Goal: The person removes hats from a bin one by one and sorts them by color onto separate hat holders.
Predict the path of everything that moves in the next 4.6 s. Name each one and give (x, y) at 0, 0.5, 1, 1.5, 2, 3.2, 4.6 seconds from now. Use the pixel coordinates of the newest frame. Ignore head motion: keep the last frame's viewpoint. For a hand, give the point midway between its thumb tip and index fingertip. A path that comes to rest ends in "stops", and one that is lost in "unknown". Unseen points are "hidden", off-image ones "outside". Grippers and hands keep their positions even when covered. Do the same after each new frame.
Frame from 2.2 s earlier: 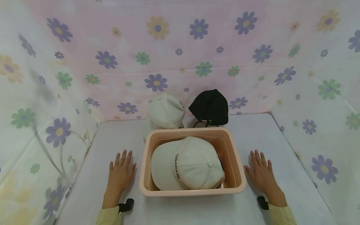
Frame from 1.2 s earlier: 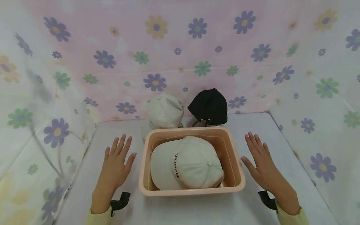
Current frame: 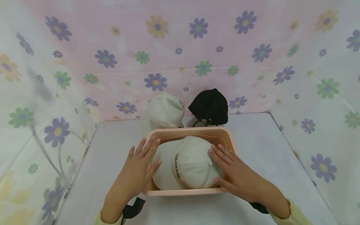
left hand: (157, 150) (156, 156) stops
right hand: (208, 165) (202, 165) (203, 163) (203, 163) (202, 162) (199, 158) (193, 156)

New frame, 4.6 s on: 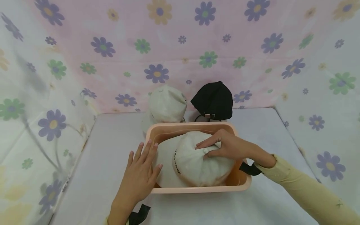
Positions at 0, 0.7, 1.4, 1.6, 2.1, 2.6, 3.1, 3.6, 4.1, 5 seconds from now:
white Colorado baseball cap: (192, 160) (198, 155) (204, 133) (200, 125) (182, 96) (168, 96) (162, 103) (163, 105) stops
right hand: (196, 154) (203, 140) (210, 112) (205, 100) (183, 70) (161, 73) (161, 86) (162, 87) (161, 88) (166, 88)

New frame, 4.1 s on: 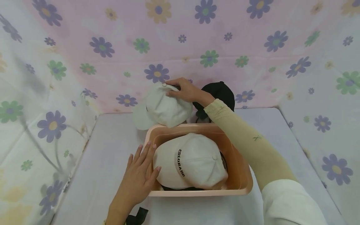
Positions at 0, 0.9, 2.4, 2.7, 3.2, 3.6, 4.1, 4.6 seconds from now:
left hand: (155, 155) (154, 156) (133, 121) (134, 120) (130, 113) (130, 110) (138, 115) (138, 116)
right hand: (161, 88) (166, 88) (180, 100) (179, 97) (180, 88) (174, 91) (173, 99) (178, 103)

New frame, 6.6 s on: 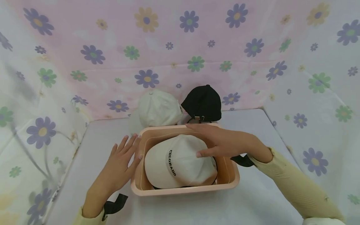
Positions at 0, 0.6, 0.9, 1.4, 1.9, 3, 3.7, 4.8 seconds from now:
white Colorado baseball cap: (181, 162) (181, 162) (182, 162) (183, 161) (184, 161) (182, 158) (182, 159) (185, 156)
left hand: (138, 146) (147, 151) stops
right hand: (185, 140) (196, 156) (193, 157) (191, 159) (192, 154) (177, 143) (177, 149) (179, 140)

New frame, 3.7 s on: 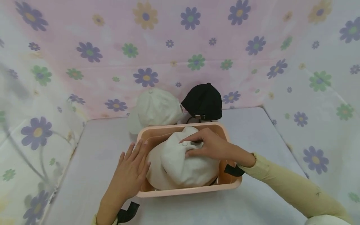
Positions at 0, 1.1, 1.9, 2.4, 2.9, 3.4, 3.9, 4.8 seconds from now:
white Colorado baseball cap: (183, 159) (186, 156) (189, 127) (170, 100) (154, 93) (151, 106) (151, 108) (152, 109)
right hand: (178, 150) (181, 141) (192, 109) (173, 77) (153, 73) (150, 87) (148, 92) (150, 97)

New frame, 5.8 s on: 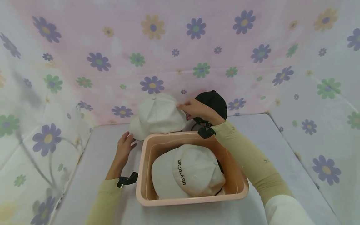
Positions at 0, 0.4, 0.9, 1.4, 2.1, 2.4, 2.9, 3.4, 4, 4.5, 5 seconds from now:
white Colorado baseball cap: (159, 116) (159, 116) (158, 115) (158, 115) (158, 113) (158, 112) (157, 108) (158, 107) (160, 113) (159, 115) (159, 116)
left hand: (125, 132) (129, 133) (132, 130) (127, 128) (131, 124) (130, 122) (130, 117) (131, 116) (132, 124) (135, 127) (137, 131)
right hand: (175, 110) (177, 109) (173, 110) (174, 110) (175, 105) (175, 103) (173, 99) (172, 94) (168, 103) (171, 108) (172, 111)

